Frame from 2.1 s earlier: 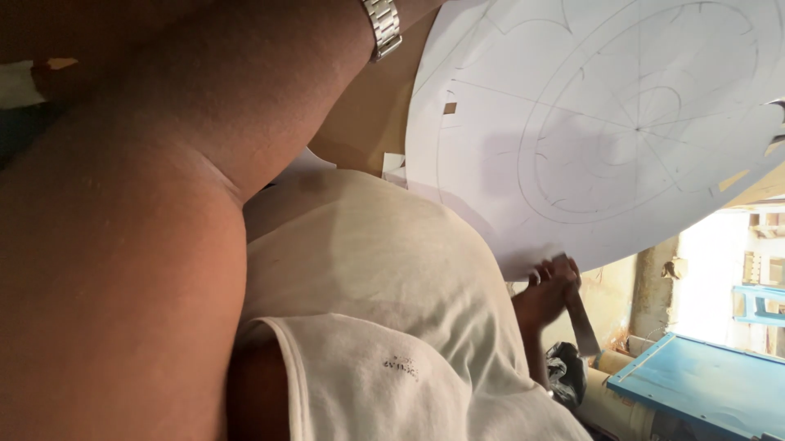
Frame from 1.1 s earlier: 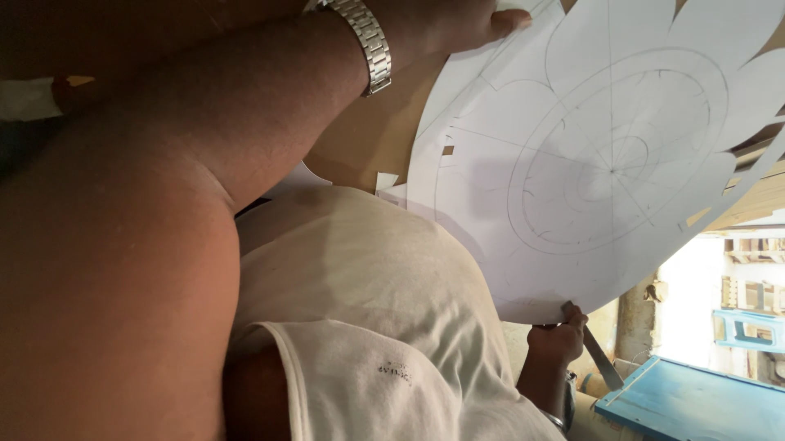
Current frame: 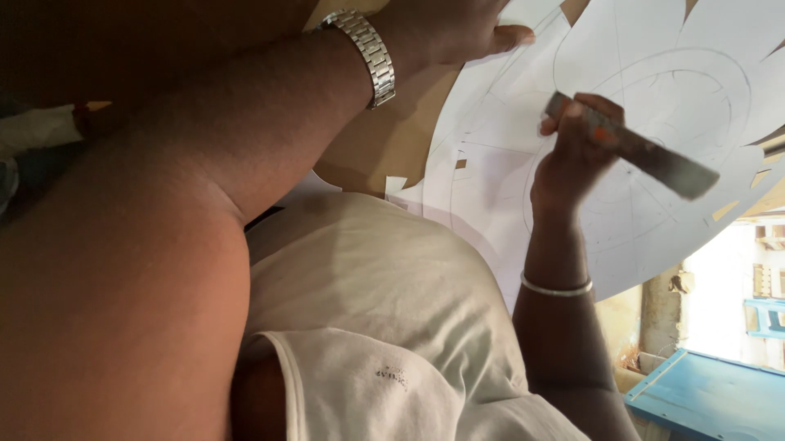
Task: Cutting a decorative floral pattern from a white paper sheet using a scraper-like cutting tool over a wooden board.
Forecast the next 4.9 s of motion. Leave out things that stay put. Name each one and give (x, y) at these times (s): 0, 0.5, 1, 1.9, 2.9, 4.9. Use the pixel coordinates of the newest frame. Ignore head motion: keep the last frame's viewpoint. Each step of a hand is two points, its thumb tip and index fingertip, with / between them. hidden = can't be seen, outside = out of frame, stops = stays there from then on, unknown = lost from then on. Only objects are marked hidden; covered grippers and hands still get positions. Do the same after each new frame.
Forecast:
white paper sheet with floral pattern: (617, 169) (612, 171) (614, 168) (612, 167) (607, 160) (609, 149)
flat metal cutting blade: (630, 145) (635, 110) (644, 56) (651, 35) (626, 38) (585, 70)
left hand: (528, 42)/(491, 18) (532, 42)/(507, 10) (527, 30)/(508, 5) (530, 27)/(482, 47) (525, 16)/(479, 44) outside/(522, 11)
right hand: (574, 104)/(579, 102) (576, 79)/(576, 77) (579, 29)/(563, 35) (573, 34)/(571, 25) (548, 39)/(545, 41) (512, 68)/(506, 75)

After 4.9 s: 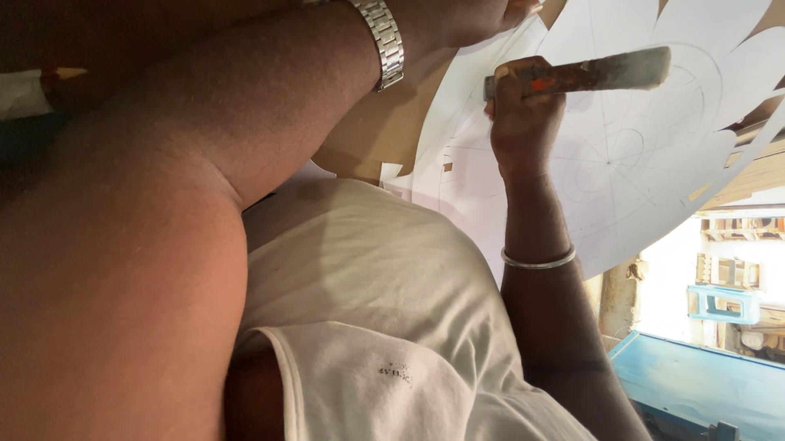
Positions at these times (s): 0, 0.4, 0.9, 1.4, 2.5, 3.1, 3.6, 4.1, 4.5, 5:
white paper sheet with floral pattern: (596, 154) (599, 156) (592, 156) (593, 156) (591, 159) (593, 156) (598, 161) (603, 166) (607, 170) (642, 157)
flat metal cutting blade: (578, 77) (579, 84) (572, 90) (572, 116) (585, 88) (570, 87) (556, 92) (542, 101) (541, 174) (536, 187)
left hand: (538, 2)/(514, 14) (537, 11)/(518, 13) (531, 14)/(508, 6) (530, 13)/(507, 10) (534, 20)/(499, 27) (534, 13)/(516, 24) unknown
right hand: (505, 72)/(499, 79) (507, 74)/(501, 81) (501, 79)/(496, 82) (515, 78)/(510, 81) (522, 57)/(515, 59) (498, 76)/(494, 81) (490, 99)/(481, 102) (480, 110)/(474, 115) (491, 135)/(491, 129) (499, 139)/(498, 133)

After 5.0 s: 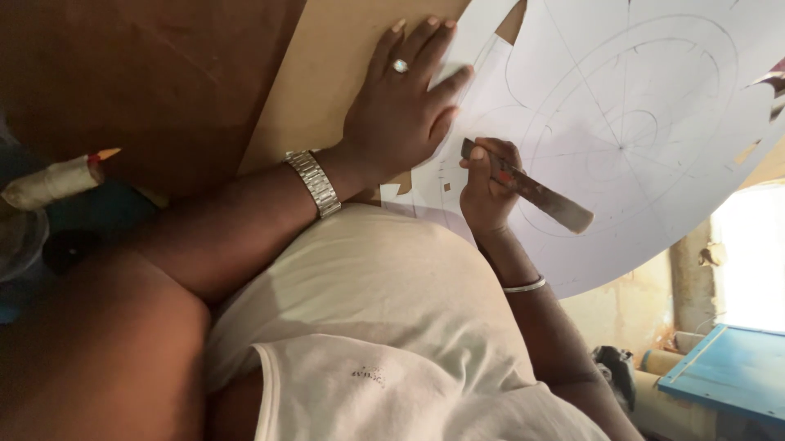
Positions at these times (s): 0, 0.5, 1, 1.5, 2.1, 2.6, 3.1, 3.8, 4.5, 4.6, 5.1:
flat metal cutting blade: (527, 186) (534, 187) (531, 187) (529, 186) (527, 186) (525, 188) (524, 188) (523, 190) (516, 195) (517, 196) (510, 201)
left hand: (458, 115)/(470, 71) (466, 89)/(458, 26) (467, 115)/(474, 96) (462, 133)/(479, 98) (462, 133)/(478, 107) (462, 138)/(480, 111) (461, 139)/(477, 108) (460, 141)/(473, 111) (460, 141)/(478, 109) stops

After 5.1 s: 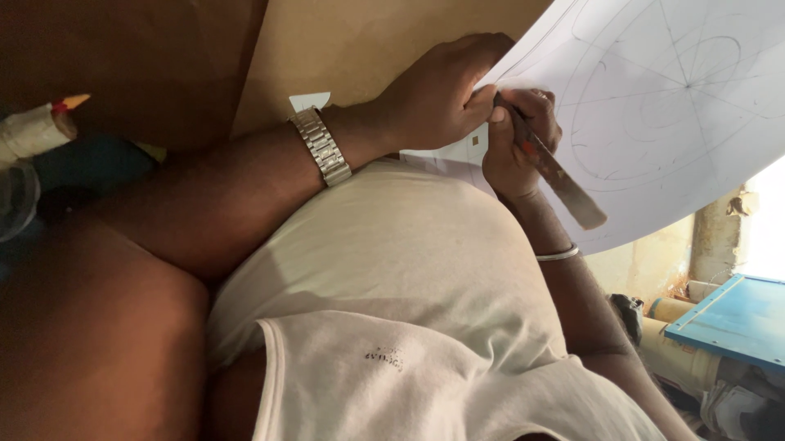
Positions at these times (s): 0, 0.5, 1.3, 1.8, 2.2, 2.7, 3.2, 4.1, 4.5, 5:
flat metal cutting blade: (548, 164) (544, 165) (540, 169) (531, 175) stops

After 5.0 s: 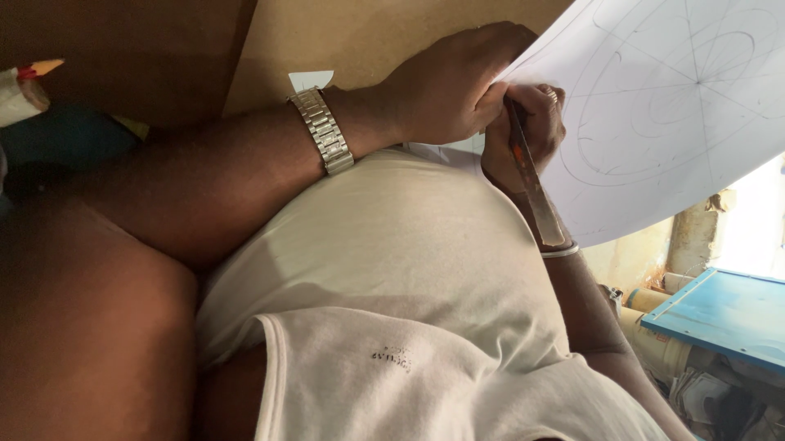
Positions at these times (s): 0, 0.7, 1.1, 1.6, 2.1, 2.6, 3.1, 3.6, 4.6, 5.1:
white paper sheet with floral pattern: (683, 89) (678, 91) (680, 91) (677, 90) (676, 90) (668, 90) (653, 90) (659, 92) (682, 94) (691, 98)
flat metal cutting blade: (531, 172) (527, 172) (529, 174) (525, 174) (525, 174) (525, 174) (523, 174) (523, 175) (543, 178) (553, 182)
left hand: (504, 97)/(537, 46) (504, 100)/(537, 45) (501, 99)/(535, 47) (501, 101)/(533, 46) (501, 100)/(539, 42) (491, 93)/(536, 11) (489, 85)/(540, 10) (491, 92)/(541, 13) (504, 85)/(544, 4) (511, 79)/(524, 50)
right hand: (498, 94)/(509, 94) (494, 95)/(507, 95) (496, 97)/(506, 98) (489, 96)/(506, 95) (490, 96)/(506, 96) (491, 95)/(503, 97) (492, 96)/(502, 98) (493, 101)/(501, 101) (500, 115)/(517, 106) (520, 120)/(529, 111)

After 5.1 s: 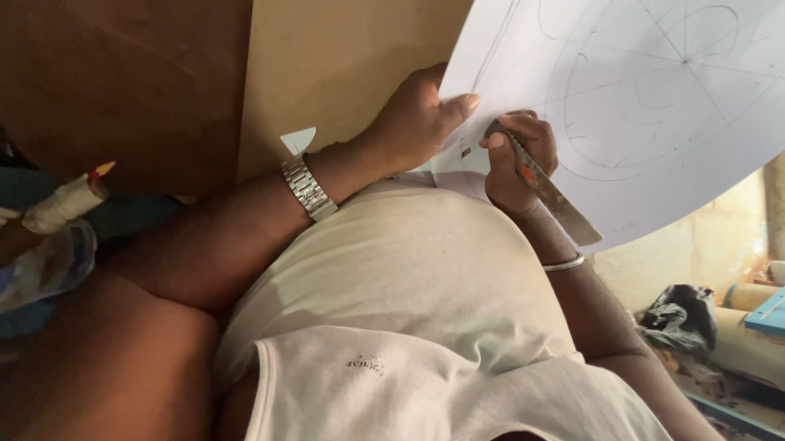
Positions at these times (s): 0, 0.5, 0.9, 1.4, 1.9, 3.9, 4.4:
white paper sheet with floral pattern: (656, 76) (661, 78) (660, 79) (663, 81) (670, 81) hidden (566, 25)
flat metal cutting blade: (543, 184) (544, 187) (543, 187) (541, 188) (541, 187) outside outside
left hand: (474, 100)/(483, 70) (480, 65)/(492, 59) (493, 36)/(502, 39) (491, 52)/(505, 45) (487, 34)/outside unknown
right hand: (496, 133)/(505, 122) (490, 137)/(500, 125) (487, 138)/(499, 126) (486, 141)/(496, 128) (483, 140)/(494, 128) outside outside

